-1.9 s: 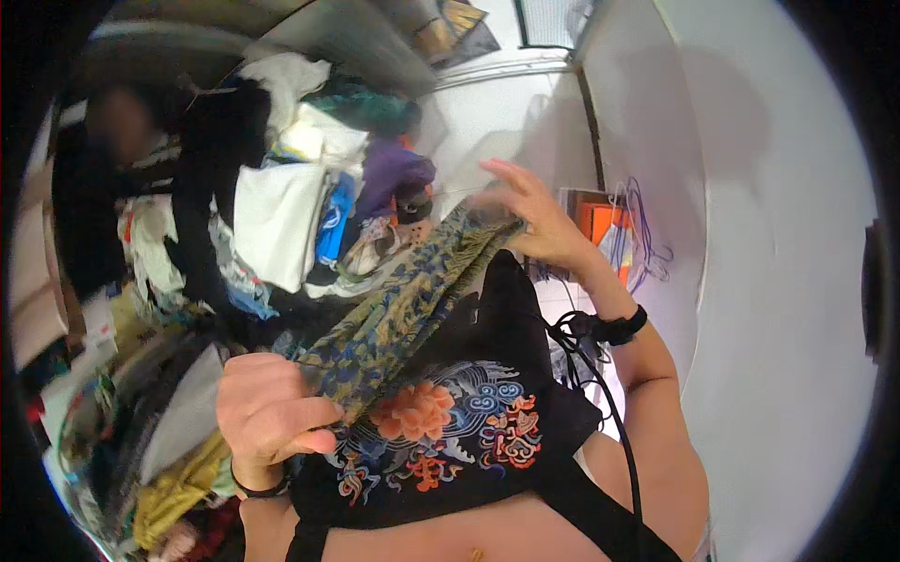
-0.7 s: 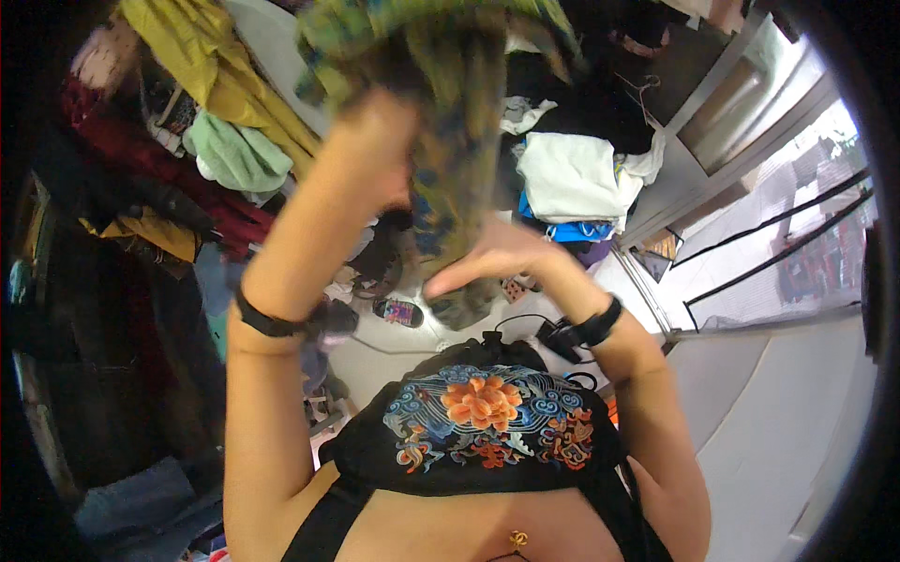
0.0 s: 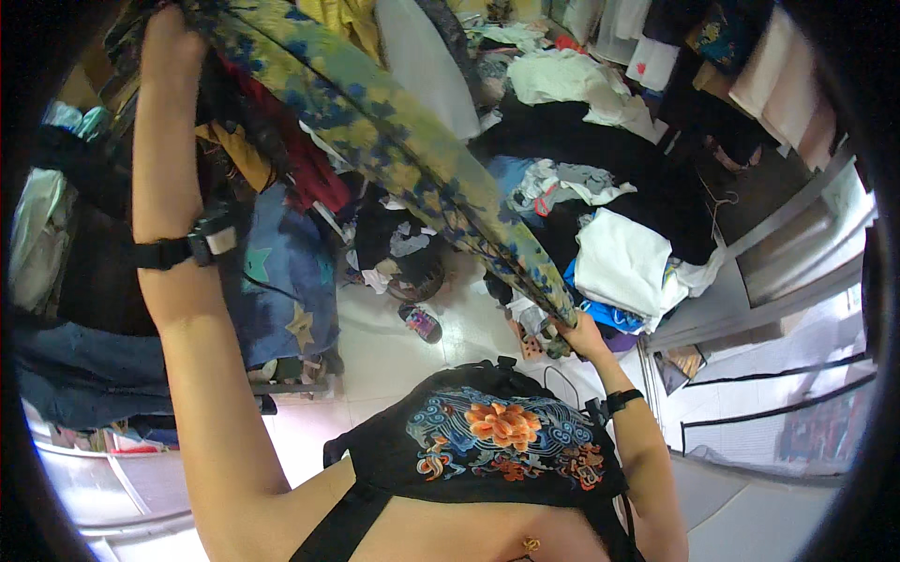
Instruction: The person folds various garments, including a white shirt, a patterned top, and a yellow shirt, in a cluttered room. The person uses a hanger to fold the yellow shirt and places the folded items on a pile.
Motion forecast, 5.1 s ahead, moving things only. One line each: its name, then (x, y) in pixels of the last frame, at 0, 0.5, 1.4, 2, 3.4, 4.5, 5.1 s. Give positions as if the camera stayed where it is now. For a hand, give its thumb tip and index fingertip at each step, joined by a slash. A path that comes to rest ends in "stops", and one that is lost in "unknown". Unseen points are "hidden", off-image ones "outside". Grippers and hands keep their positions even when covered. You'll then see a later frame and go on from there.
green and blue patterned pants: (387, 140) (336, 164) (478, 288) (491, 206) (329, 253) (259, 163) (299, 141)
mustard yellow pants: (349, 25) (349, 25) (349, 25) (349, 25) (349, 25) outside (371, 66)
left hand: outside (281, 118)/(283, 102) (379, 250)/(400, 232) (412, 160)/(430, 173) (311, 264)/(329, 237) (250, 148)/(260, 136) (355, 23)/(380, 3)
right hand: (557, 326)/(561, 318) (568, 314)/(576, 278) (598, 275)/(590, 254) (557, 168)/(544, 181) outside unknown

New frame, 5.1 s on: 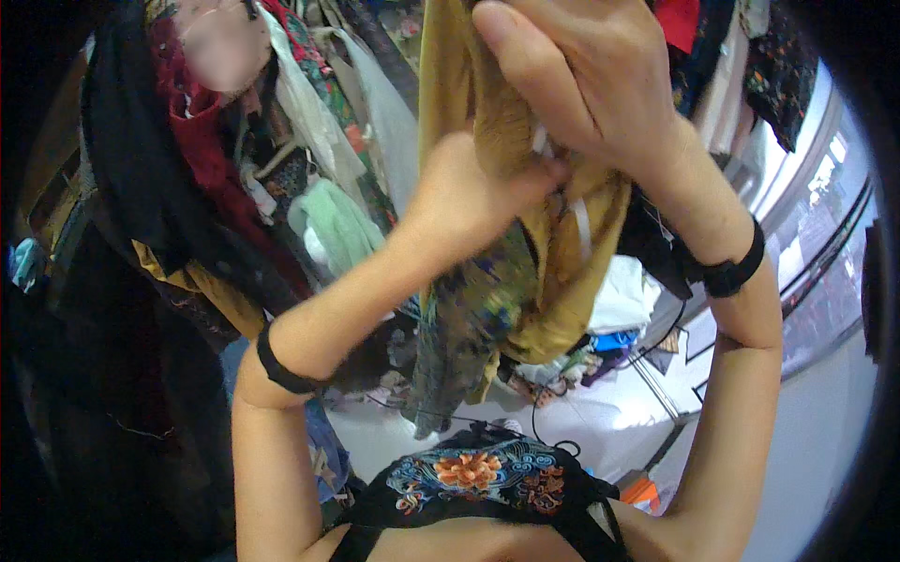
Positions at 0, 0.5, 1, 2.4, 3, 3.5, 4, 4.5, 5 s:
green and blue patterned pants: (471, 316) (458, 329) (384, 294) (475, 330) (480, 332) (566, 378) (628, 381) (619, 391) (578, 400)
mustard yellow pants: (548, 225) (595, 273) (576, 263) (638, 276) (606, 278) (592, 325) (575, 348) (545, 362) (536, 375)
left hand: (545, 177)/(528, 140) (470, 170)/(473, 136) (359, 86)/(352, 88) (481, 105)/(470, 90) (517, 195)/(503, 171) (578, 282)/(563, 282) (634, 304)/(615, 306) (623, 330)/(611, 325) (586, 366)/(579, 345)
right hand: outside (729, 120)/(731, 121) (720, 115)/(706, 107) (751, 142)/(747, 147) (736, 189)/(730, 174) (714, 297)/(710, 281) (678, 335)/(678, 324) (623, 356)/(617, 341) (639, 386)/(628, 374)

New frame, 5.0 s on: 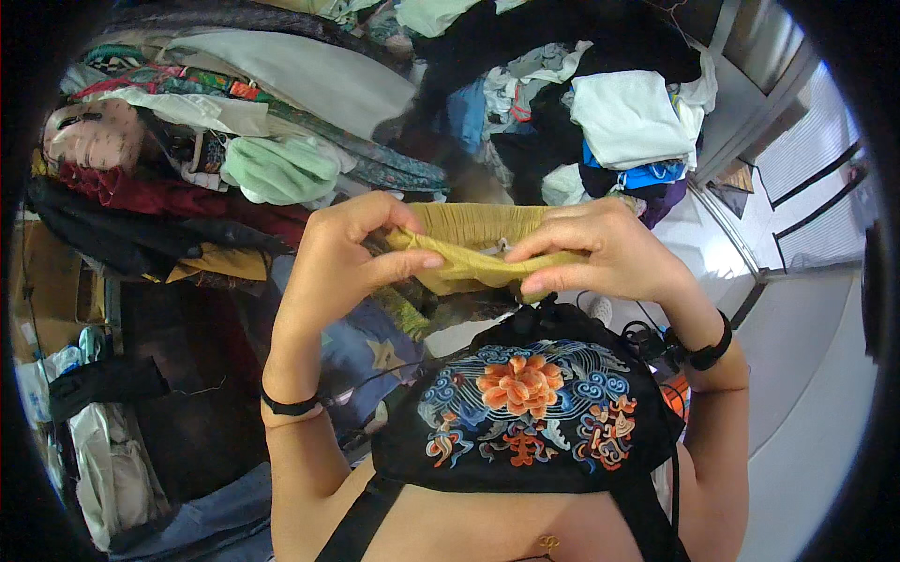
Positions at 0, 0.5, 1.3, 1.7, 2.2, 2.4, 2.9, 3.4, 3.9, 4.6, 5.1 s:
green and blue patterned pants: (415, 309) (424, 291) (425, 290) (438, 279) (450, 283) (450, 290) (429, 287) (425, 280) (417, 297) (439, 290) (479, 249)
mustard yellow pants: (475, 249) (504, 249) (535, 246) (555, 225) (564, 221) (561, 225) (549, 246) (540, 228) (528, 247) (548, 232) (601, 214)
left hand: (432, 257)/(408, 231) (417, 259)/(410, 241) (403, 262)/(429, 239) (419, 215)/(401, 213) (403, 238)/(419, 200) (405, 241)/(414, 196) (389, 241)/(391, 187) (376, 239)/(385, 204) (384, 257)/(372, 254) (405, 227)/(389, 235) (440, 180)/(440, 165)
right hand: (536, 282)/(522, 260) (578, 332)/(582, 316) (663, 219)/(665, 190) (691, 236)/(694, 189) (704, 242)/(711, 185) (708, 255)/(719, 190) (708, 291)/(729, 232) (691, 250)/(698, 210) (677, 244)/(679, 219) (711, 218)/(717, 219) (735, 216)/(740, 198)

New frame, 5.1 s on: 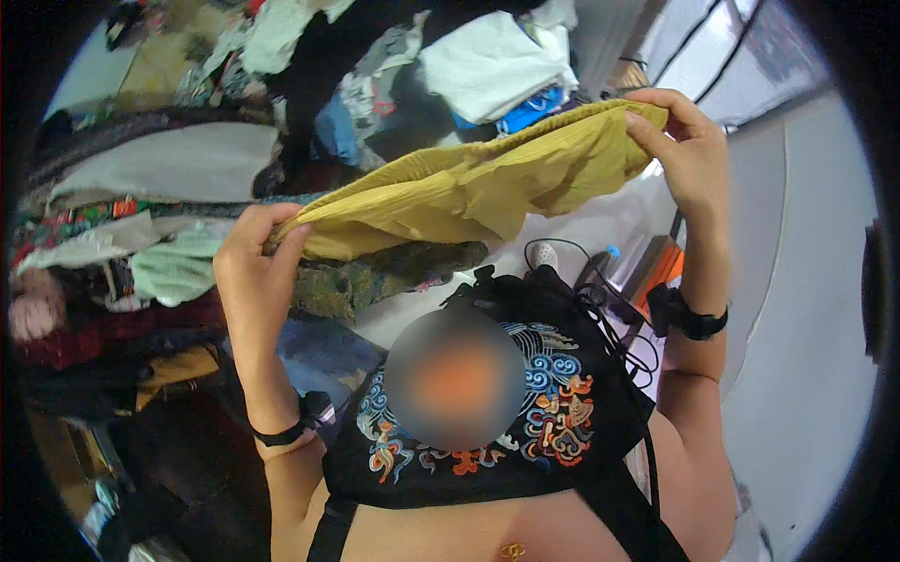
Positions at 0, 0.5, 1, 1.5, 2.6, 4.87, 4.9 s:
green and blue patterned pants: (366, 277) (425, 248) (427, 240) (484, 222) (513, 253) (641, 182) (630, 179)
mustard yellow pants: (471, 185) (525, 214) (535, 191) (556, 183) (566, 206) (662, 149) (657, 147)
white wire hanger: hidden hidden hidden hidden (621, 181) (726, 126) (720, 114)
left hand: (298, 227)/(291, 212) (398, 198)/(393, 184) (396, 183)/(386, 174) (452, 157)/(443, 150) (494, 201)/(487, 190) (622, 145)/(617, 122) (613, 147)/(608, 123)
right hand: (631, 120)/(630, 99) (643, 211)/(644, 198) (639, 175)/(637, 165) (644, 176)/(641, 168) (649, 201)/(647, 197) (784, 138)/(773, 132) (780, 123)/(768, 119)

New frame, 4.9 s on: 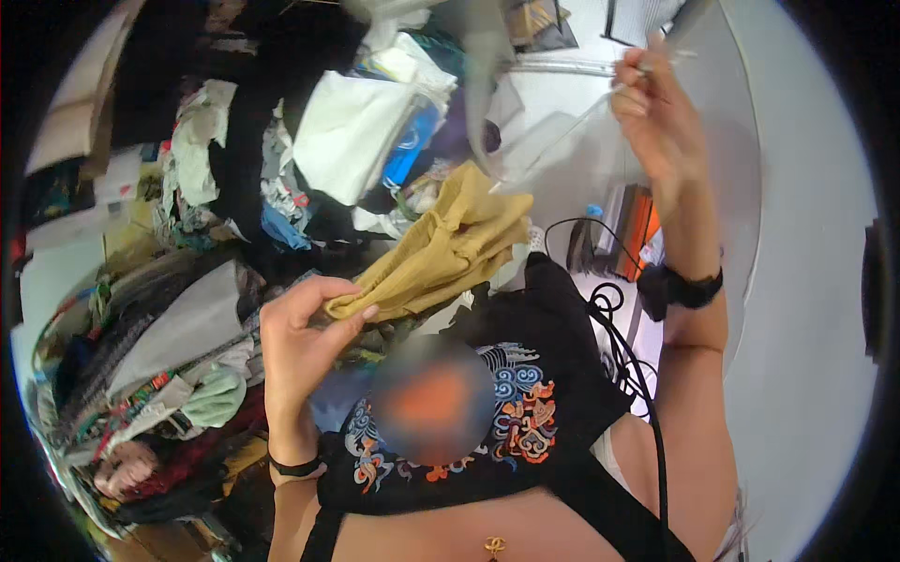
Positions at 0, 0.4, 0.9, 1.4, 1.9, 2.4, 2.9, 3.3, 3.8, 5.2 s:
green and blue patterned pants: (401, 330) (320, 405) (309, 424) (301, 428) (307, 419) (313, 428) (315, 439) (310, 437) (306, 447) (294, 433)
mustard yellow pants: (443, 246) (342, 341) (325, 369) (315, 374) (326, 363) (330, 379) (325, 383) (321, 387) (304, 397) (318, 374)
white wire hanger: (548, 98) (342, 135) (306, 173) (469, 222) (481, 197) (534, 179) (407, 115) (300, 222) (363, 170) (341, 296)
left hand: (372, 310)/(357, 289) (311, 371)/(293, 358) (296, 388)/(280, 378) (285, 398)/(271, 391) (298, 388)/(282, 376) (309, 399)/(291, 386) (313, 410)/(295, 398) (302, 407)/(283, 396) (292, 418)/(275, 410) (263, 407)/(256, 401)
right hand: (654, 45)/(631, 53) (409, 56)/(393, 84) (331, 126)/(334, 153) (410, 103)/(401, 133) (400, 108)/(400, 132) (469, 103)/(448, 123) (451, 71)/(433, 119) (354, 158)/(366, 201) (355, 111)/(364, 166) (337, 220)/(373, 236)

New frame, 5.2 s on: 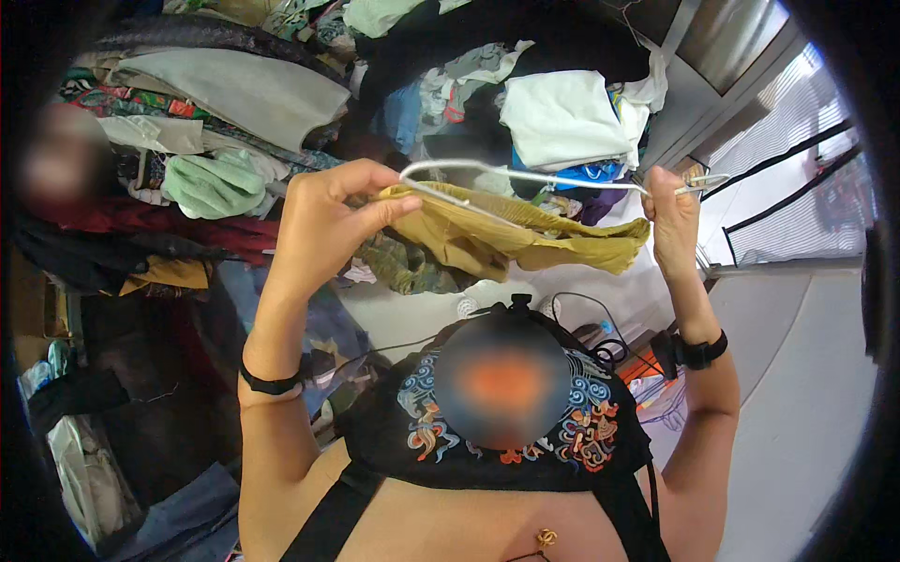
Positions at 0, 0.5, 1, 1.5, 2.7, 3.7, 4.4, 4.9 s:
green and blue patterned pants: (408, 264) (416, 254) (445, 260) (399, 208) (307, 171) (477, 209) (575, 212) (533, 190)
mustard yellow pants: (513, 236) (531, 221) (577, 207) (560, 196) (561, 246) (492, 292) (571, 271) (536, 250)
white wire hanger: (562, 204) (607, 188) (621, 153) (620, 121) (617, 217) (513, 257) (555, 196) (556, 155)
left hand: (413, 201)/(400, 188) (424, 187)/(425, 169) (452, 208)/(447, 174) (358, 171)/(359, 140) (264, 85)/(272, 81) (488, 218)/(490, 189) (514, 176)/(552, 142) (542, 152)/(546, 157)
right hand: (655, 171)/(650, 202) (644, 146)/(672, 193) (635, 100)/(664, 131) (629, 103)/(651, 120) (660, 208)/(670, 206) (539, 250)/(557, 225) (560, 186)/(581, 177) (598, 192)/(600, 165)

